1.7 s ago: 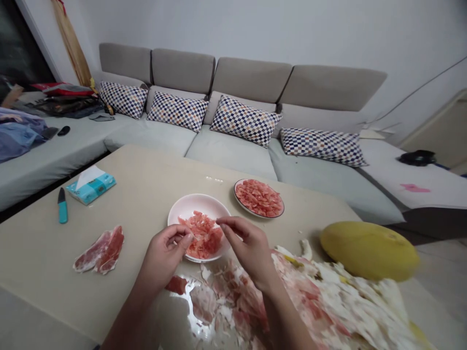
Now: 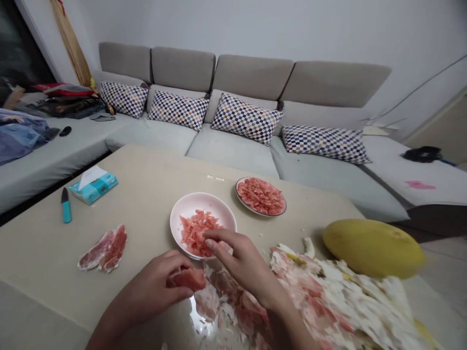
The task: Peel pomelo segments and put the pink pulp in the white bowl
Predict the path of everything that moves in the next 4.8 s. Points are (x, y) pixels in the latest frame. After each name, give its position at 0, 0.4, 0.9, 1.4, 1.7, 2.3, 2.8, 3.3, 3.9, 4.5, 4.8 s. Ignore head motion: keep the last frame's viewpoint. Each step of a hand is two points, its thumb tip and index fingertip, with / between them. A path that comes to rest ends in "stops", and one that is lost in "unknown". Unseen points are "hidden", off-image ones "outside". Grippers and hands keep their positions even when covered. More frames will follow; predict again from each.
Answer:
small pink pomelo segment: (188, 280) (185, 258) (181, 258) (178, 255) (174, 251) (184, 283) (180, 281) stops
pink pomelo pulp chunk: hidden hidden hidden hidden (211, 238) (215, 235) (201, 242) (206, 232) stops
left hand: (189, 287)/(195, 278) (196, 267)/(196, 250) (194, 266)/(194, 257) (190, 258)/(190, 247) (188, 255)/(187, 242) (181, 287)/(189, 289) (196, 242)/(197, 232) (203, 228)/(201, 227) stops
right hand: (211, 240)/(202, 237) (198, 267)/(196, 252) (202, 259)/(194, 253) (200, 247)/(195, 240) (213, 235)/(207, 226) (215, 233)/(211, 224) (203, 242)/(201, 235) (210, 232)/(211, 230) (207, 234)/(206, 231) (211, 234)/(207, 232) (213, 233)/(210, 229)

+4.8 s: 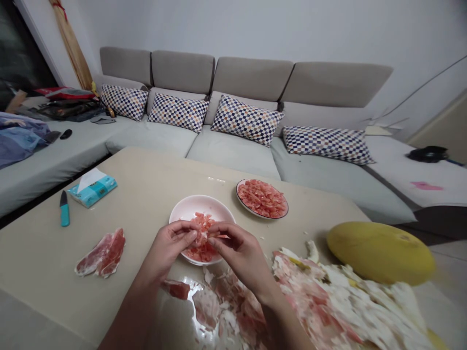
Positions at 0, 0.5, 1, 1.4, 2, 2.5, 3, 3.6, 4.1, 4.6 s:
pink pomelo pulp chunk: (204, 236) (212, 235) (214, 233) (206, 241) (218, 234) (215, 234) (225, 230) (208, 236) stops
left hand: (200, 231)/(199, 229) (200, 235)/(200, 230) (203, 242)/(203, 232) (203, 241)/(201, 233) (200, 235)/(204, 230) (206, 241)/(207, 245) (222, 259)/(226, 260) (204, 238)/(207, 241) (200, 239)/(205, 243) (199, 234)/(202, 236)
right hand: (211, 237)/(209, 233) (215, 236)/(212, 231) (218, 231)/(215, 228) (208, 241)/(201, 233) (218, 232)/(216, 236) (217, 234)/(213, 229) (227, 231)/(219, 219) (212, 241)/(207, 225) (209, 236)/(205, 232) (208, 235)/(205, 231)

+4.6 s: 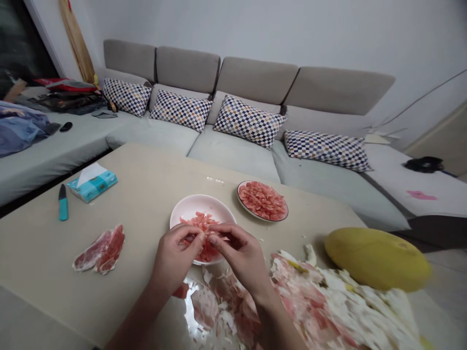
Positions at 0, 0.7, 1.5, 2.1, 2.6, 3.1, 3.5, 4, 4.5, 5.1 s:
left hand: (201, 234)/(204, 236) (206, 239)/(204, 233) (206, 241)/(205, 233) (204, 239)/(205, 227) (203, 238)/(205, 231) (200, 231)/(200, 231) (199, 229)/(197, 229) (201, 233)/(197, 232) stops
right hand: (211, 235)/(208, 231) (207, 239)/(204, 238) (210, 235)/(205, 240) (207, 235)/(205, 240) (207, 242)/(201, 238) (205, 240)/(202, 237) (208, 236)/(206, 235) (208, 235)/(205, 233) (206, 237)/(204, 228) (214, 231)/(209, 232)

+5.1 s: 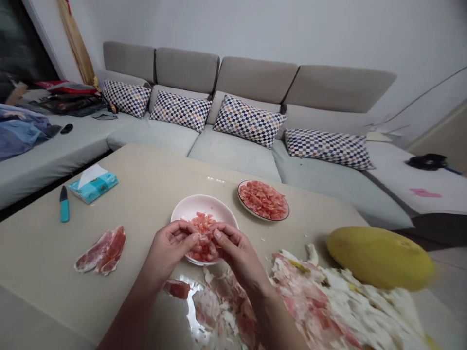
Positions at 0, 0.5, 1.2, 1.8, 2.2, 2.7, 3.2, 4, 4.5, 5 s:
pink pomelo pulp chunk: (207, 237) (205, 238) (210, 236) (205, 236) (204, 245) (204, 246) (203, 248) hidden hidden hidden
left hand: (199, 234)/(196, 234) (199, 234)/(195, 232) (197, 232)/(195, 230) (195, 232)/(195, 230) (197, 238)/(206, 235) (192, 239)/(201, 239) (192, 239)/(201, 240) (194, 239)/(199, 237) (205, 243)/(203, 237) (223, 252)/(222, 253)
right hand: (214, 232)/(210, 232) (207, 235)/(204, 233) (218, 225)/(210, 225) (211, 232)/(202, 231) (205, 238)/(197, 240) (203, 242)/(197, 243) (209, 249)/(202, 251) (224, 246)/(214, 248) (233, 282)/(233, 287) (230, 267)/(222, 266)

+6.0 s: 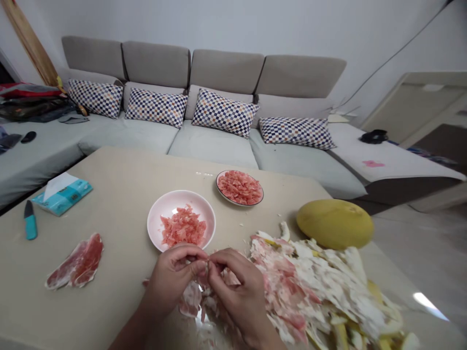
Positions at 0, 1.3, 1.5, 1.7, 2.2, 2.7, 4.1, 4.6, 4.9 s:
small pink pomelo segment: (146, 283) (146, 283) (146, 283) (146, 283) (146, 283) (146, 283) (184, 268) (182, 277) (182, 279)
left hand: (205, 262)/(206, 258) (193, 243)/(196, 242) (194, 241)/(196, 240) (197, 242)/(200, 241) (201, 253)/(207, 252) (166, 248)/(168, 252) (192, 280)/(191, 266) (192, 289)/(192, 271) (190, 295)/(190, 273)
right hand: (213, 262)/(207, 267) (212, 249)/(210, 254) (208, 251)/(205, 254) (209, 251)/(205, 254) (205, 253)/(203, 256) (230, 259)/(231, 264) (192, 282)/(193, 260) (191, 281)/(191, 273) (196, 276)/(193, 269)

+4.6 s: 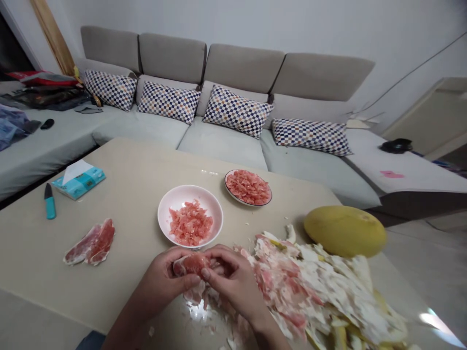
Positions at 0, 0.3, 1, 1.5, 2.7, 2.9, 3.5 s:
small pink pomelo segment: (191, 264) (191, 266) (189, 265) (183, 273) (176, 275) (173, 280) (162, 273)
pink pomelo pulp chunk: hidden hidden hidden (200, 266) (202, 255) (206, 255) (196, 263)
left hand: (200, 276)/(200, 260) (199, 281)/(198, 262) (196, 280)/(195, 262) (191, 295)/(189, 279) (183, 290)/(179, 271) (180, 296)/(177, 275) (161, 281)/(167, 279)
right hand: (200, 269)/(199, 262) (205, 264)/(201, 259) (197, 271)/(198, 248) (192, 279)/(193, 263) (207, 256)/(202, 254) (215, 252)/(210, 253) (198, 267)/(193, 257)

